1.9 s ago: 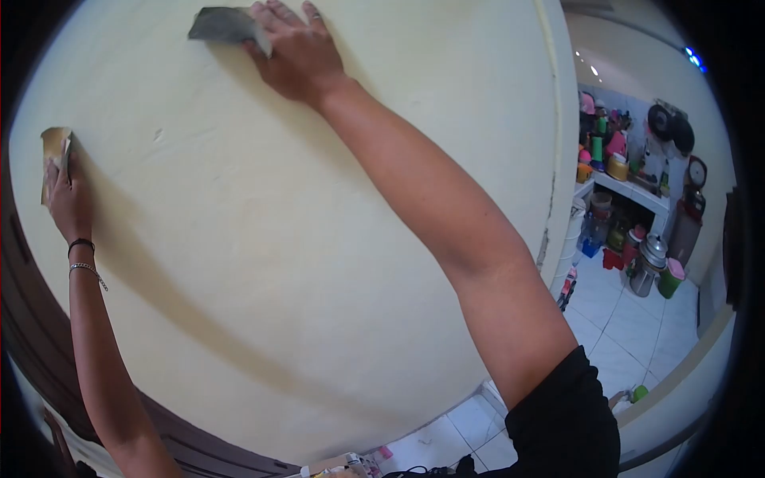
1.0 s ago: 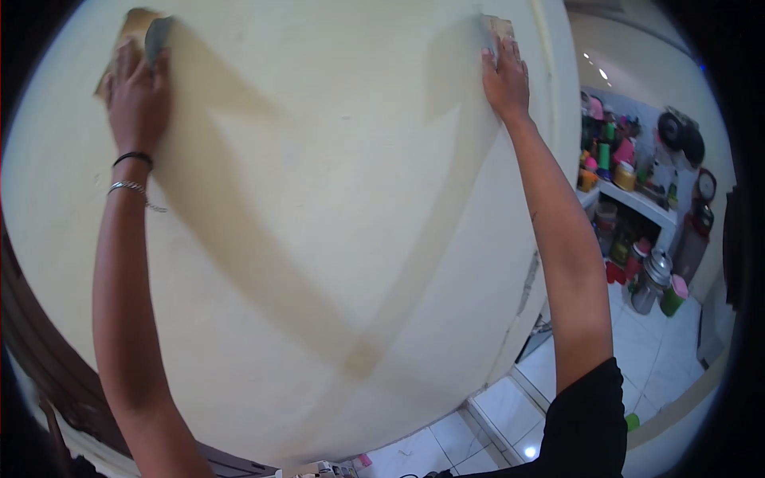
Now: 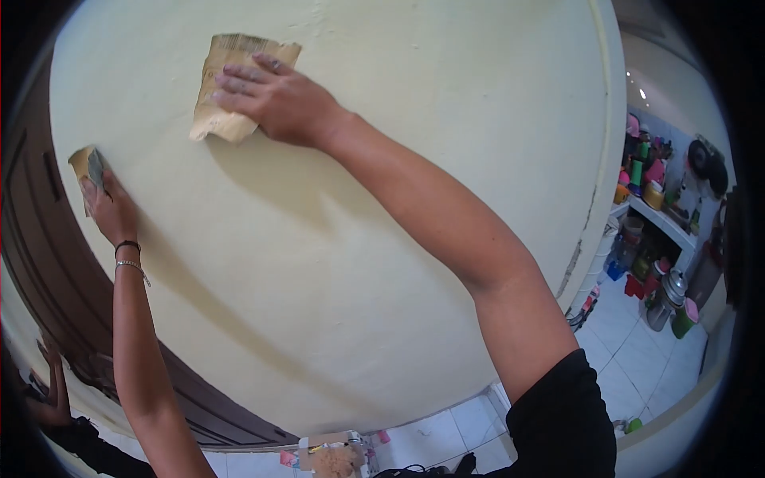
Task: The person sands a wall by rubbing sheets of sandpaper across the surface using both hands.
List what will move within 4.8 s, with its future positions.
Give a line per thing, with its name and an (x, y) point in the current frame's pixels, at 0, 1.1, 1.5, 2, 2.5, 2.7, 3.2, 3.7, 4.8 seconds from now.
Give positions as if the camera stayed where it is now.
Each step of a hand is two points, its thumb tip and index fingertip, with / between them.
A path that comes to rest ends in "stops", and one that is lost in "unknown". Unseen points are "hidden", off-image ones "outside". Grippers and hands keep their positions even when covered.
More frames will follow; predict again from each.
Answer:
tan and grey sandpaper sheet: (88, 173) (385, 10) (134, 102) (91, 180) (126, 140) (234, 51) (440, 48) (224, 94) (254, 111)
tan and grey sandpaper sheet: (241, 86) (575, 70) (432, 11) (250, 75) (463, 72) (559, 86) (593, 115) (500, 58) (413, 146)
left hand: (106, 170)/(86, 173) (399, 41)/(410, 19) (149, 120)/(137, 105) (110, 190)/(96, 172) (147, 153)/(127, 136) (249, 78)/(250, 46) (434, 77)/(463, 58) (231, 133)/(242, 101) (281, 129)/(276, 93)
right hand: (250, 102)/(222, 97) (562, 80)/(569, 67) (415, 29)/outside (256, 100)/(235, 73) (467, 87)/(461, 55) (547, 91)/(546, 78) (584, 119)/(593, 110) (484, 76)/(501, 50) (426, 158)/(405, 137)

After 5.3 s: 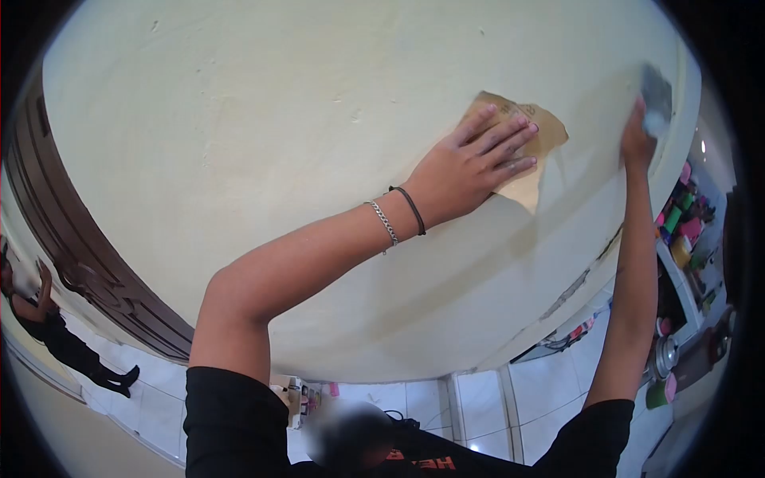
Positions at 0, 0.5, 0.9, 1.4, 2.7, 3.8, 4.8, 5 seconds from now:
tan and grey sandpaper sheet: (516, 143) (180, 38) (74, 160) (135, 69) (132, 184) (395, 172) (148, 185) (171, 219)
tan and grey sandpaper sheet: (655, 98) (619, 58) outside (416, 2) (541, 36) (632, 181) (288, 76) (257, 75)
left hand: (494, 172)/(533, 160) (182, 56)/(180, 24) (89, 160)/(82, 152) (167, 90)/(155, 50) (156, 200)/(136, 177) (387, 195)/(416, 165) (170, 201)/(154, 177) (187, 231)/(174, 207)
right hand: (639, 100)/(645, 92) (604, 62)/(627, 60) outside (413, 8)/outside (495, 44)/(522, 13) (619, 169)/(629, 166) (273, 103)/(249, 65) (232, 105)/(211, 65)

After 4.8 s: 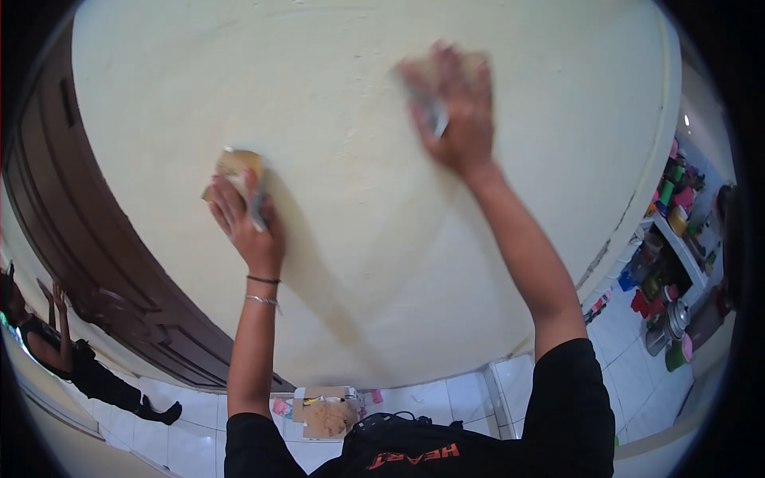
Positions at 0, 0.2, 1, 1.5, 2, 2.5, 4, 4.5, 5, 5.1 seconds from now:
tan and grey sandpaper sheet: (238, 182) (255, 222) (186, 219) (144, 187) (145, 103) (206, 59) (551, 100) (601, 154) (570, 247) (558, 248)
tan and grey sandpaper sheet: (440, 86) (414, 79) (279, 162) (261, 176) (269, 142) (403, 154) (571, 223) (591, 238) (615, 245) (612, 238)
left hand: (268, 200)/(247, 172) (275, 235)/(261, 208) (222, 232)/(197, 211) (184, 197)/(160, 177) (184, 121)/(162, 83) (246, 88)/(233, 40) (552, 134)/(571, 107) (602, 175)/(617, 160) (564, 258)/(580, 246) (551, 259)/(569, 246)
right hand: (416, 106)/(406, 68) (372, 101)/(360, 59) (298, 170)/(264, 153) (280, 172)/(247, 158) (293, 143)/(257, 126) (418, 159)/(396, 131) (575, 214)/(576, 197) (587, 234)/(594, 218) (609, 244)/(616, 233) (606, 241)/(615, 232)

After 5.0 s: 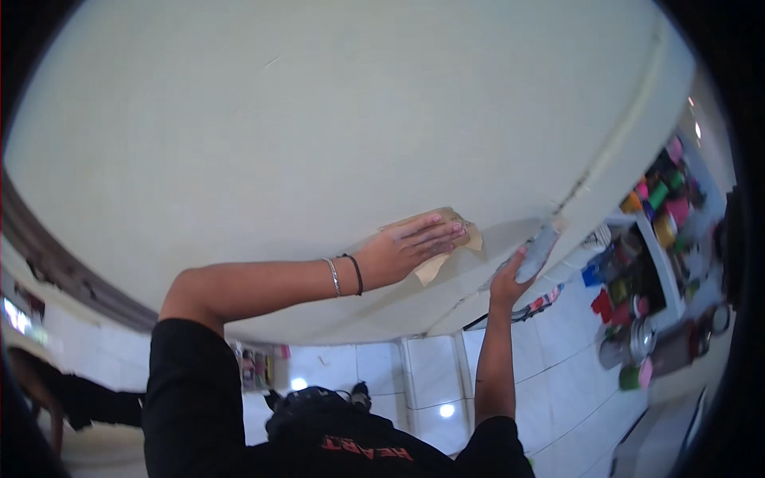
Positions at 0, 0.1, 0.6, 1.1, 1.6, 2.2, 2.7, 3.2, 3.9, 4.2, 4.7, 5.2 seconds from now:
tan and grey sandpaper sheet: (435, 240) (404, 240) (118, 234) (71, 240) (84, 232) (123, 238) (139, 229) (132, 231) (132, 243) (88, 236) (105, 251) (100, 258)
tan and grey sandpaper sheet: (538, 251) (534, 239) (423, 222) (379, 218) (220, 179) (478, 220) (510, 235) (489, 225) (352, 224) (423, 209) (359, 237) (330, 262)
left hand: (420, 255)/(456, 241) (388, 255)/(425, 239) (140, 241)/(121, 224) (79, 235)/(74, 238) (100, 231)/(79, 233) (138, 233)/(119, 230) (159, 224)/(137, 222) (154, 230)/(129, 227) (144, 243)/(124, 241) (100, 229)/(93, 229) (118, 247)/(105, 242) (108, 255)/(99, 255)
right hand: (525, 247)/(546, 232) (520, 240)/(545, 230) (390, 218)/(443, 215) (338, 210)/(391, 210) (202, 209)/(182, 175) (460, 219)/(492, 214) (493, 232)/(512, 236) (454, 220)/(481, 217) (324, 225)/(363, 205) (376, 203)/(413, 195) (322, 237)/(352, 217) (307, 252)/(337, 242)

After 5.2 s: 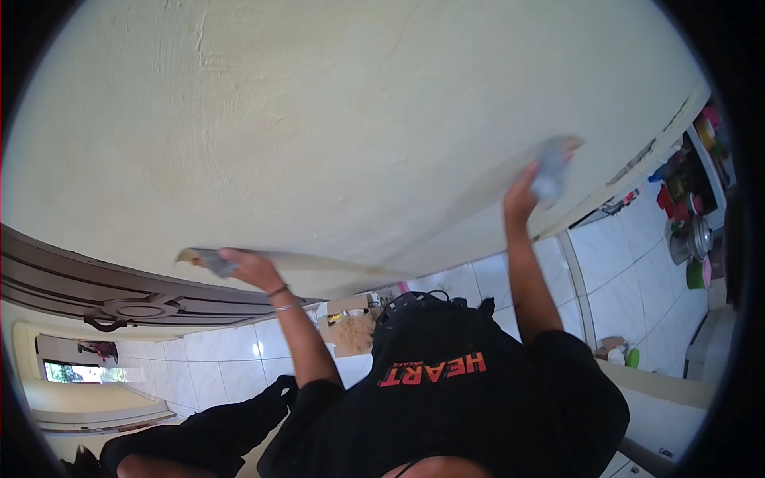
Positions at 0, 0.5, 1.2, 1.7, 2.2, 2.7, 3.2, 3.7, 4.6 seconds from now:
tan and grey sandpaper sheet: (207, 261) (251, 265) (249, 267) (377, 230) (429, 218) (458, 203) (405, 203) (276, 207) (243, 256)
tan and grey sandpaper sheet: (552, 168) (504, 193) (568, 179) (584, 185) (602, 177) (596, 172) (598, 157) (591, 143) (586, 158)
left hand: (222, 249)/(201, 257) (259, 259)/(236, 265) (261, 253)/(257, 253) (391, 220)/(357, 220) (445, 207)/(408, 211) (471, 194)/(432, 202) (428, 198)/(386, 199) (326, 196)/(284, 201) (265, 242)/(236, 244)
right hand: (532, 161)/(546, 149) (488, 189)/(512, 163) (549, 174)/(551, 171) (574, 178)/(577, 174) (597, 173)/(604, 163) (588, 175)/(599, 159) (585, 159)/(606, 147) (567, 145)/(588, 131) (563, 157)/(579, 146)

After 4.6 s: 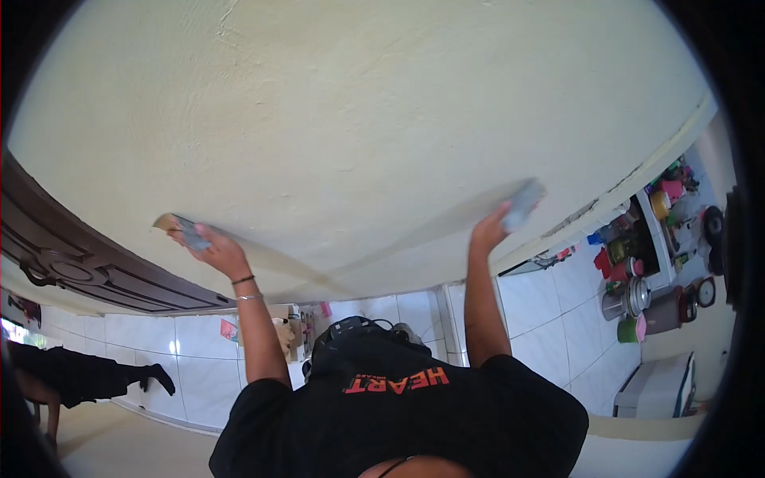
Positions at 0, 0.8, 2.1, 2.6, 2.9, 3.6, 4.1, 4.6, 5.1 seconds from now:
tan and grey sandpaper sheet: (182, 231) (450, 152) (160, 236) (217, 276) (128, 229) (223, 290) (292, 323) (203, 334) (166, 332)
tan and grey sandpaper sheet: (522, 204) (514, 208) (304, 166) (210, 217) (85, 94) (449, 396) (580, 414) (392, 413) (269, 338)
left hand: (205, 221)/(178, 218) (455, 176)/(476, 147) (180, 245)/(159, 239) (208, 266)/(226, 264) (153, 235)/(140, 233) (254, 432)/(255, 435) (292, 328)/(300, 322) (186, 334)/(201, 324) (157, 328)/(169, 322)
right hand: (499, 201)/(518, 193) (506, 215)/(529, 200) (310, 179)/(278, 156) (220, 215)/(189, 209) (107, 114)/(73, 97) (451, 386)/(448, 384) (567, 432)/(564, 412) (385, 420)/(390, 410) (270, 363)/(280, 348)

